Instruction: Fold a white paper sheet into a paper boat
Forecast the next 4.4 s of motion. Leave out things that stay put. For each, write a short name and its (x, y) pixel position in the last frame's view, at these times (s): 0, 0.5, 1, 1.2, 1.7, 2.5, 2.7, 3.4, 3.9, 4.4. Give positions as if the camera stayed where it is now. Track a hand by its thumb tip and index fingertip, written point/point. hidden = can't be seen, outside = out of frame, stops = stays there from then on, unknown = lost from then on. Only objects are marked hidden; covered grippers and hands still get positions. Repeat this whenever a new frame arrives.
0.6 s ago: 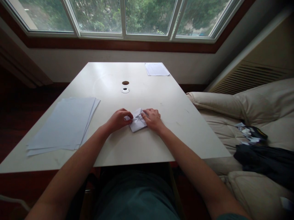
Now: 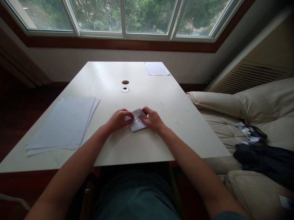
folded white paper (paper boat): (138, 120) (139, 120) (139, 120) (138, 122) (138, 123) (139, 119) (139, 119) (136, 114) (137, 111) (139, 114)
left hand: (132, 120)/(134, 119) (133, 120)/(135, 119) (132, 118)/(134, 115) (131, 118)/(135, 109) (132, 119)/(135, 117) (132, 118)/(134, 114) (132, 116)/(133, 117) (129, 113)/(129, 114) (132, 110)/(130, 108) (133, 117)/(131, 107)
right hand: (141, 117)/(142, 115) (145, 118)/(140, 114) (147, 118)/(139, 116) (148, 120)/(138, 117) (148, 122)/(139, 119) (147, 119)/(144, 107) (146, 119)/(142, 111) (144, 114)/(142, 112) (145, 110)/(146, 105) (146, 114)/(149, 104)

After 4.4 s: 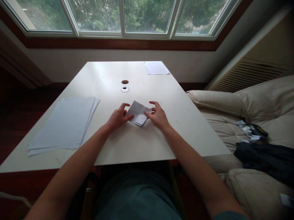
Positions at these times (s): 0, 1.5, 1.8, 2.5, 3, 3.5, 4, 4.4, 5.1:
folded white paper (paper boat): (139, 114) (139, 120) (138, 119) (138, 119) (139, 119) (139, 119) (140, 119) (139, 116) (138, 116)
left hand: (132, 116)/(130, 107) (133, 116)/(133, 119) (133, 114)/(131, 119) (131, 114)/(130, 114) (133, 126)/(135, 122) (133, 126)/(136, 123) (133, 126)/(137, 112) (131, 118)/(132, 107) (131, 117)/(131, 114)
right hand: (146, 113)/(149, 103) (146, 117)/(144, 111) (145, 116)/(143, 111) (145, 116)/(143, 111) (149, 119)/(143, 119) (146, 119)/(144, 120) (145, 121)/(147, 114) (148, 116)/(145, 108) (145, 117)/(144, 110)

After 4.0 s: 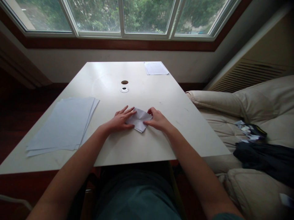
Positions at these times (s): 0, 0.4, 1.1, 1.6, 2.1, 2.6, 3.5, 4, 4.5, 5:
left hand: (133, 126)/(137, 112) (131, 118)/(132, 107) (131, 117)/(131, 114) (135, 124)/(136, 121) (135, 119)/(135, 120) (131, 116)/(132, 116) (129, 117)/(131, 118) (127, 119)/(129, 119) (127, 118)/(129, 119) (123, 120)/(131, 117)
right hand: (145, 122)/(147, 114) (148, 116)/(145, 108) (145, 118)/(144, 110) (144, 120)/(141, 118) (148, 114)/(144, 115) (146, 116)/(143, 115) (142, 117)/(139, 116) stops

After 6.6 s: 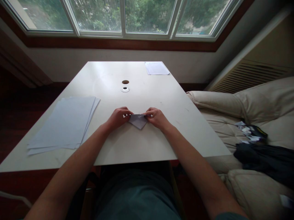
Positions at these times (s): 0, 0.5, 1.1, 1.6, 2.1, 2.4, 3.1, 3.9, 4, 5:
left hand: (129, 116)/(134, 115) (131, 119)/(139, 118) (131, 124)/(140, 121) (135, 123)/(140, 115) (136, 126)/(141, 116) (136, 123)/(140, 118) (136, 125)/(135, 124) (137, 120)/(136, 120) (137, 120)/(136, 120) (138, 117)/(136, 119)
right hand: (146, 116)/(141, 115) (149, 117)/(142, 115) (143, 120)/(146, 118) (144, 122)/(139, 115) (140, 123)/(139, 114) (140, 125)/(139, 115) (144, 129)/(144, 106) (144, 115)/(145, 109) (144, 115)/(145, 109) (142, 114)/(143, 107)

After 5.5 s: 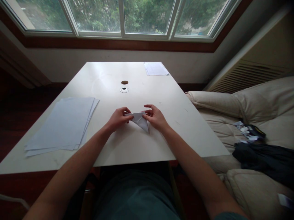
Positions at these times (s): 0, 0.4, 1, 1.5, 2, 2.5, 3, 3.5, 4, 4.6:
folded white paper (paper boat): (140, 119) (140, 121) (138, 112) (140, 120) (138, 115) (137, 118) (138, 117) (139, 118) (137, 118) (137, 113)
left hand: (135, 117)/(131, 115) (136, 119)/(135, 118) (134, 113)/(134, 110) (140, 118)/(139, 122) (138, 115)/(138, 116) (136, 115)/(136, 117) (134, 116)/(133, 115) (132, 117)/(136, 113) (132, 116)/(134, 113) (129, 113)/(134, 113)
right hand: (142, 115)/(144, 107) (141, 115)/(141, 111) (142, 113)/(143, 103) (140, 115)/(140, 111) (139, 116)/(138, 110) (138, 118)/(139, 110) (144, 117)/(142, 108) (146, 116)/(139, 112) (142, 117)/(137, 110) (140, 116)/(139, 107)

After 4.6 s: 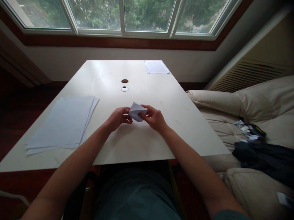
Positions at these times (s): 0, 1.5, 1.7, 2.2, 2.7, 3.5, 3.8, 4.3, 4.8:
folded white paper (paper boat): (137, 112) (135, 116) (133, 117) (134, 121) (137, 119) (137, 121) (137, 120) (138, 117) (144, 111)
left hand: (130, 112)/(135, 112) (135, 111)/(133, 107) (133, 112)/(132, 109) (132, 113)/(130, 119) (136, 112)/(136, 113) (136, 113)/(135, 113) (136, 111)/(135, 112) (133, 108)/(132, 110) (131, 106)/(128, 107)
right hand: (140, 115)/(139, 106) (139, 113)/(136, 109) (140, 120)/(135, 113) (137, 121)/(135, 119) (138, 115)/(138, 114) (138, 113)/(140, 117) (139, 112)/(140, 116) (144, 107)/(145, 113) (160, 102)/(155, 105)

